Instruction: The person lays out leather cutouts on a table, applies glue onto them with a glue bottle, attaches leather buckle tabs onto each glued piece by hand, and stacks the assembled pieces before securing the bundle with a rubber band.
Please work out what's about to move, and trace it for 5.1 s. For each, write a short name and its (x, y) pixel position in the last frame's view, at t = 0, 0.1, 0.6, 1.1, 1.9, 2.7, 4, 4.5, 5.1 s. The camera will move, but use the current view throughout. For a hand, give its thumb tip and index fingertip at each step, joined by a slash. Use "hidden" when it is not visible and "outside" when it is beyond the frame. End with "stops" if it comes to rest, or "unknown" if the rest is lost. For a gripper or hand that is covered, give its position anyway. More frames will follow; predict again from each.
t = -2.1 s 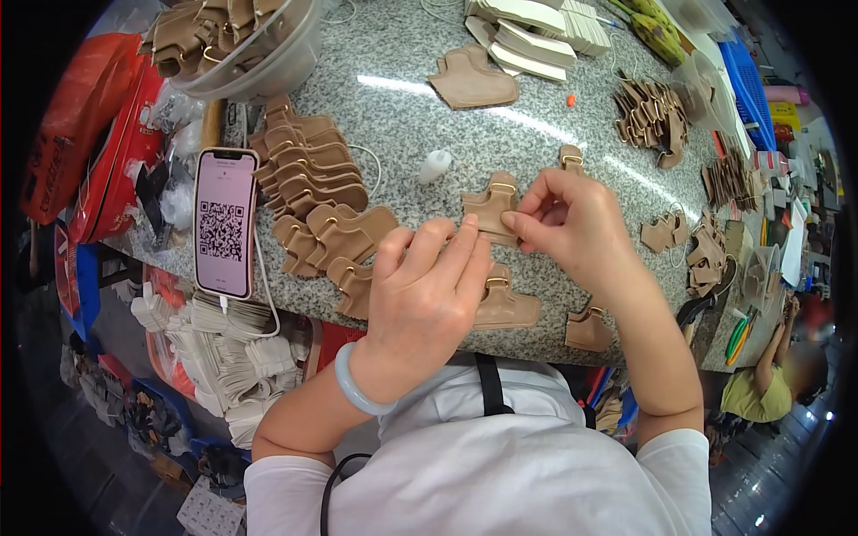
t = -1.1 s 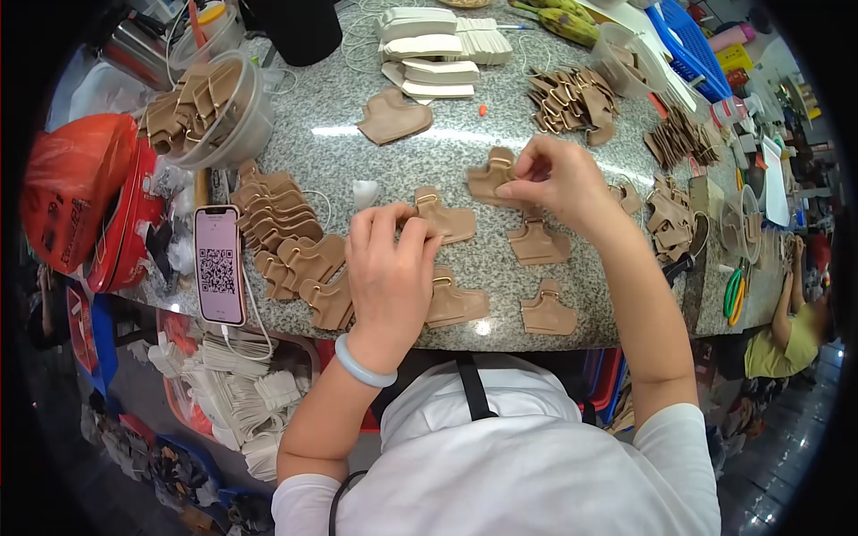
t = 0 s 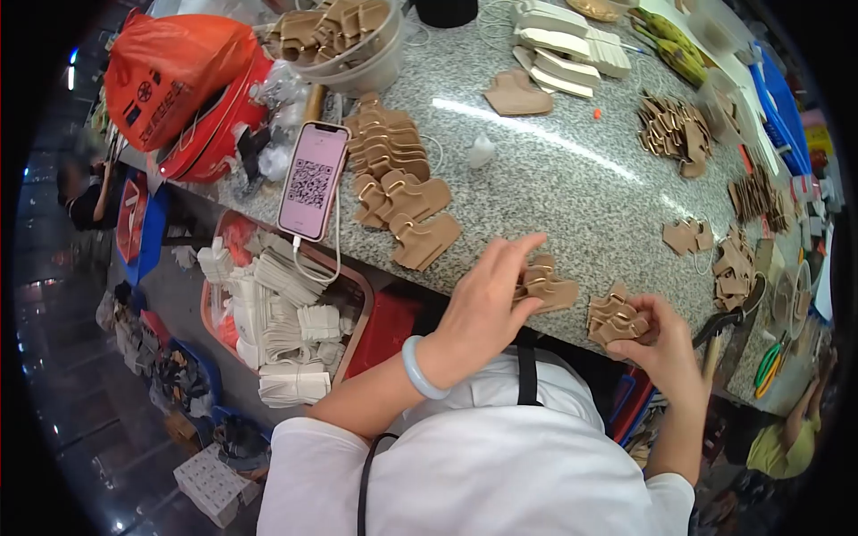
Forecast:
small white glue bottle: (481, 151) (481, 151) (481, 151) (481, 151) (612, 193) (662, 186) stops
plain tan leather cutout: (517, 95) (517, 95) (517, 95) (517, 95) (517, 95) (535, 93) (603, 299) stops
assembled leather piece with buckle: (547, 285) (544, 284) (436, 244) hidden hidden hidden hidden hidden hidden
assembled leather piece with buckle: (618, 322) (614, 321) (463, 291) hidden hidden hidden hidden hidden hidden
assembled leather piece with buckle: (613, 315) (610, 315) (467, 283) hidden hidden hidden hidden hidden hidden
assembled leather piece with buckle: (607, 310) (605, 309) (461, 279) hidden hidden hidden hidden hidden hidden
stack of buckled leather pieces: (394, 172) (394, 172) (394, 172) (403, 174) (433, 171) stops
left hand: (536, 303)/(545, 235) (536, 306)/(542, 234) (420, 266)/(404, 221) (449, 230)/(428, 172) (481, 205)/(448, 145) (537, 121)/(541, 84) (578, 320)/(592, 297) (585, 282)/(603, 259) outside
right hand: (611, 349)/(631, 308) (611, 342)/(633, 310) (501, 293)/(501, 269) (479, 222)/(494, 193) (593, 204)/(603, 186) (652, 190)/(665, 180) (655, 201)/(678, 176) (653, 189)/(665, 182) (653, 189)/(667, 184)

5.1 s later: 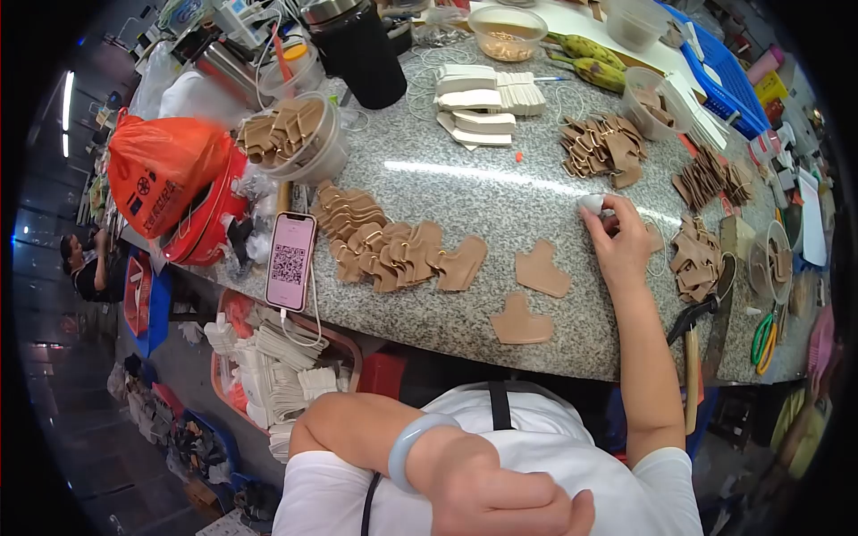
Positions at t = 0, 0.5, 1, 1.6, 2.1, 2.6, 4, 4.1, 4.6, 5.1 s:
small white glue bottle: (593, 205) (603, 204) (600, 272) (621, 293) (626, 295) (620, 281) (573, 274) (569, 273) (558, 268) (584, 302)
plain tan leather cutout: (521, 323) (535, 320) (545, 330) stops
plain tan leather cutout: (542, 272) (542, 272) (542, 272) (558, 267) (563, 269) (564, 269) (551, 262) stops
left hand: outside (531, 343)/(543, 328) (526, 355)/(540, 339) (542, 288)/(550, 269) (544, 293)/(549, 273) (528, 354)/(535, 337) (537, 301)/(542, 279) (536, 300)/(542, 280) (536, 300)/(541, 280) (522, 345)/(533, 331)
right hand: (584, 210)/(598, 202) (592, 211)/(607, 201) (587, 289)/(598, 273) (608, 306)/(617, 287) (616, 308)/(623, 286) (610, 294)/(614, 274) (578, 286)/(585, 267) (575, 285)/(580, 265) (571, 282)/(572, 265) (593, 313)/(596, 294)

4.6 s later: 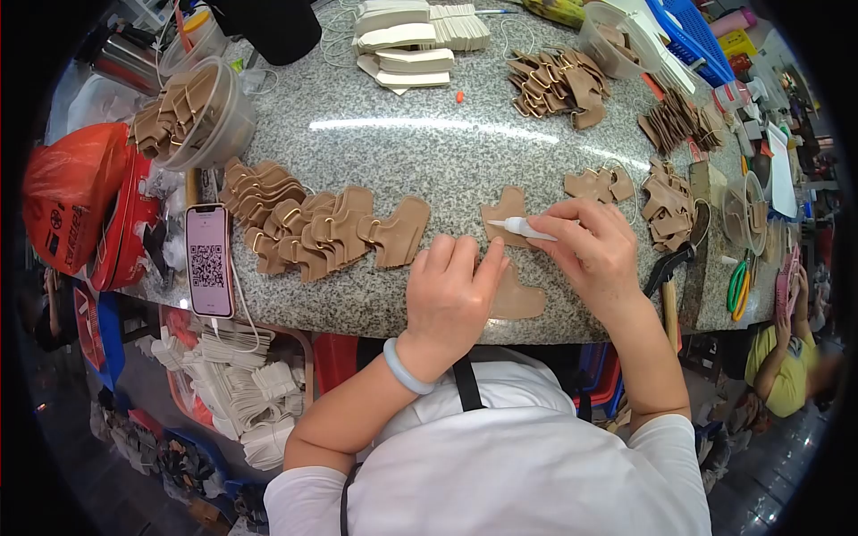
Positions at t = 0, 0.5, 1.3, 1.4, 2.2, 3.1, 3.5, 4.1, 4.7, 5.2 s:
small white glue bottle: (523, 228) (557, 266) (547, 274) (544, 218) (490, 131) stops
small leather tab with gold buckle: (581, 185) (581, 185) (581, 185) (581, 185) (582, 188) (506, 294) stops
left hand: (497, 265)/(501, 242) (486, 320)/(499, 305) (489, 330)/(500, 314) (490, 320)/(501, 305) (489, 336)/(502, 325) (486, 337)/(496, 320) (484, 336)/(499, 320) (484, 333)/(494, 321) (487, 331)/(500, 306) (493, 325)/(503, 306)
right hand: (539, 242)/(539, 223) (568, 277)/(571, 256) (556, 287)/(565, 263) (547, 239)/(553, 215) (593, 182)/(609, 182) (520, 298)/(524, 294) (516, 297)/(521, 290) (516, 297)/(522, 291) (520, 299)/(523, 289) (614, 203)/(617, 196)

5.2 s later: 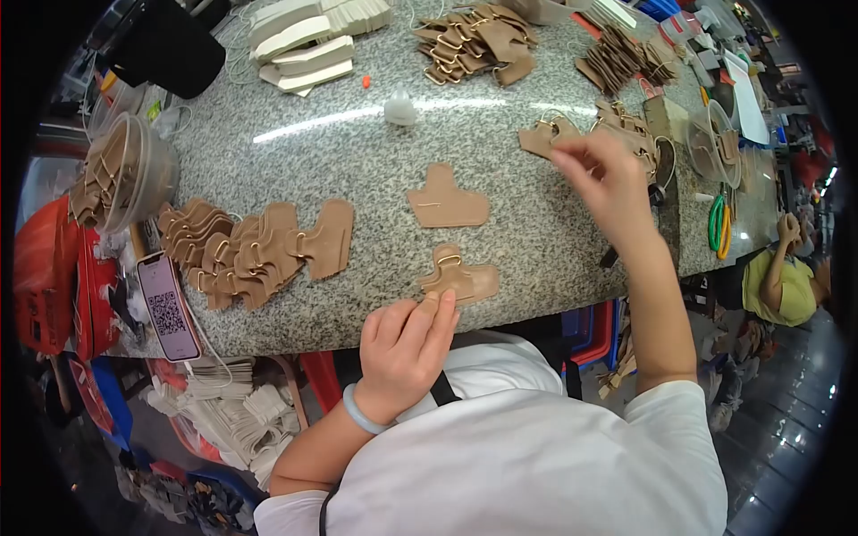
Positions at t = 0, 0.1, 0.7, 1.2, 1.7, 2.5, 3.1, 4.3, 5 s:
plain tan leather cutout: (461, 279) (460, 279) (462, 288) (462, 288) (462, 288) (462, 288) (463, 287) (371, 301) (361, 288)
small leather tab with gold buckle: (566, 133) (564, 135) (582, 133) (442, 200) (438, 199) (436, 199) (429, 195) hidden hidden
left hand: (447, 315)/(451, 294) (447, 318)/(453, 298) (429, 277)/(434, 249) (427, 257)/(429, 229) (426, 263)/(426, 232) (425, 256)/(424, 230) (437, 288)/(426, 257) (361, 319)/(337, 305) (340, 327)/(297, 307)
right hand: (558, 158)/(561, 149) (567, 139)/(577, 128) (587, 151)/(599, 147) (460, 204)/(463, 197) (450, 203)/(457, 197) (452, 207)/(457, 195) (447, 211)/(479, 175) (338, 259)/(301, 221) (314, 244)/(291, 231)

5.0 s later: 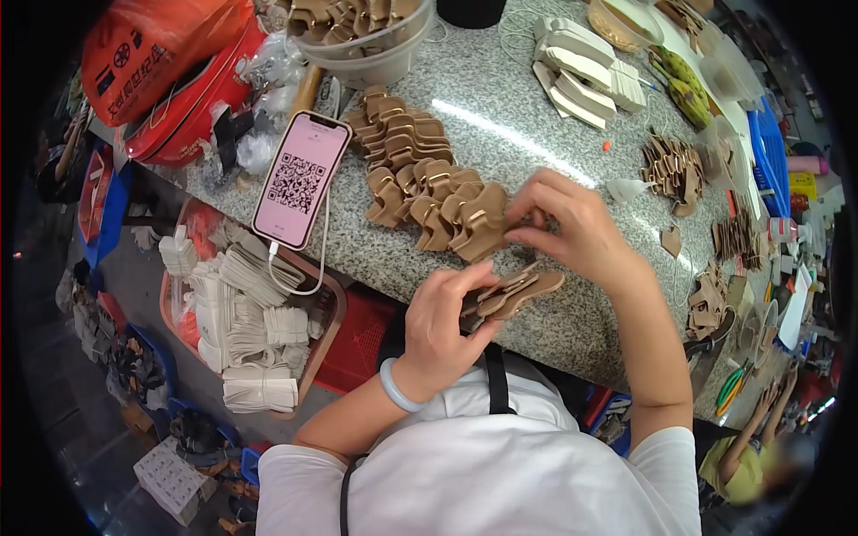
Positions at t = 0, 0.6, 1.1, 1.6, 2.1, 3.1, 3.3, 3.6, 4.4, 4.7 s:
plain tan leather cutout: (523, 293) (517, 299) (505, 312) (484, 297) (494, 302) (460, 287) (457, 286) (454, 284) (441, 260) (439, 261)
stack of buckled leather pieces: (426, 181) (412, 167) (416, 173) (426, 182) (420, 171) (433, 280) (429, 274) (422, 265) (409, 224) (411, 224)
left hand: (494, 314)/(492, 279) (480, 306)/(480, 284) (484, 320)/(456, 265) (459, 299)/(437, 261) (475, 310)/(440, 271) (435, 298)/(395, 229) (431, 303)/(404, 234) (433, 296)/(406, 229) (426, 259)/(386, 178) (422, 255)/(389, 176)
right hand: (518, 237)/(516, 215) (519, 264)/(521, 241) (476, 236)/(472, 206) (469, 239)/(478, 205) (455, 218)/(449, 169) (450, 233)/(427, 204) (457, 237)/(441, 218) (432, 174)/(438, 138) (423, 153)/(425, 112) (427, 150)/(432, 125)

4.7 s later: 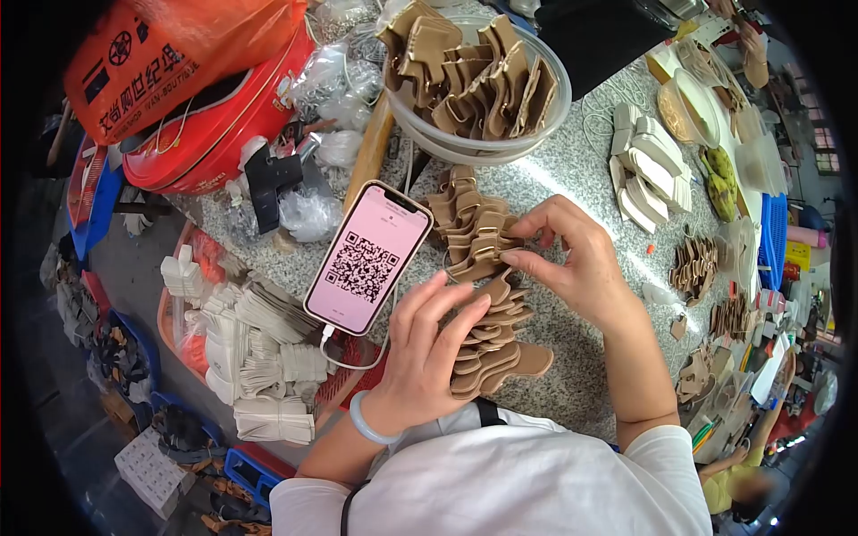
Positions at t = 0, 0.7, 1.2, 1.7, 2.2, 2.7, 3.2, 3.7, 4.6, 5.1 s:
plain tan leather cutout: (509, 367) (510, 359) (509, 358) (509, 357) (506, 363) (510, 376) (512, 373) (547, 369) hidden hidden
stack of buckled leather pieces: (491, 335) (492, 324) (491, 322) (493, 310) (493, 321) (493, 334) (498, 329) (536, 322) (565, 192) (611, 207)
left hand: (496, 363)/(485, 298) (495, 358)/(489, 300) (501, 356)/(493, 296) (497, 359)/(494, 294) (495, 366)/(493, 308) (501, 377)/(497, 324) (499, 375)/(502, 322) (523, 374)/(543, 324) (567, 260)/(553, 157) (569, 233)/(559, 160)
right hand: (512, 256)/(522, 231) (515, 277)/(521, 258) (505, 258)/(512, 238) (501, 231)/(501, 212) (495, 247)/(507, 227) (507, 262)/(508, 249) (490, 260)/(506, 232) (562, 269)/(553, 246) (565, 211)/(598, 167) (594, 318)/(624, 284)

